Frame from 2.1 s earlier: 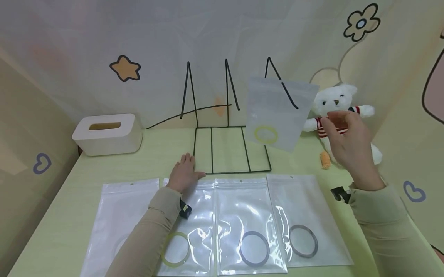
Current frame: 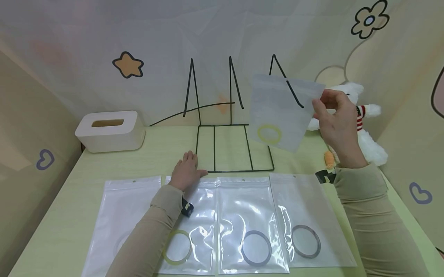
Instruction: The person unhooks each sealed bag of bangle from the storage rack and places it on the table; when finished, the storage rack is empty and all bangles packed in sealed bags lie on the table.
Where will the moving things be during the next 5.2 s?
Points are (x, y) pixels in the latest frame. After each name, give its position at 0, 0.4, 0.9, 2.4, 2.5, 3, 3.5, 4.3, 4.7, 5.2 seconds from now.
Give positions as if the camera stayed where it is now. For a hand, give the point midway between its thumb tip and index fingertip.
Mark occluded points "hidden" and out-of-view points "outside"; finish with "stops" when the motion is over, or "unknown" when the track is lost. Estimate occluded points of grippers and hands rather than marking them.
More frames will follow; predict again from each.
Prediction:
clear sealed bag with yellow bangle: (282, 112) (282, 112) (283, 113) (295, 126) (296, 127) (299, 131) (300, 135) (302, 141) (303, 142) (308, 148)
right hand: (313, 99) (313, 98) (312, 99) (321, 100) (322, 100) (327, 104) (328, 107) (331, 113) (334, 116) (342, 121)

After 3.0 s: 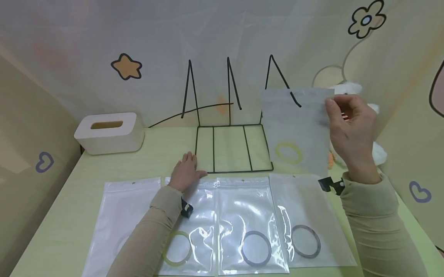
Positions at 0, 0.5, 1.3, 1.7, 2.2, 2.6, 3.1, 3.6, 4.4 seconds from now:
clear sealed bag with yellow bangle: (297, 131) (298, 134) (300, 140) (302, 142) (306, 147) (332, 154) (357, 178) (368, 190) (365, 212)
right hand: (324, 103) (326, 107) (328, 112) (331, 115) (339, 120) (369, 126) (397, 148) (401, 152) (382, 166)

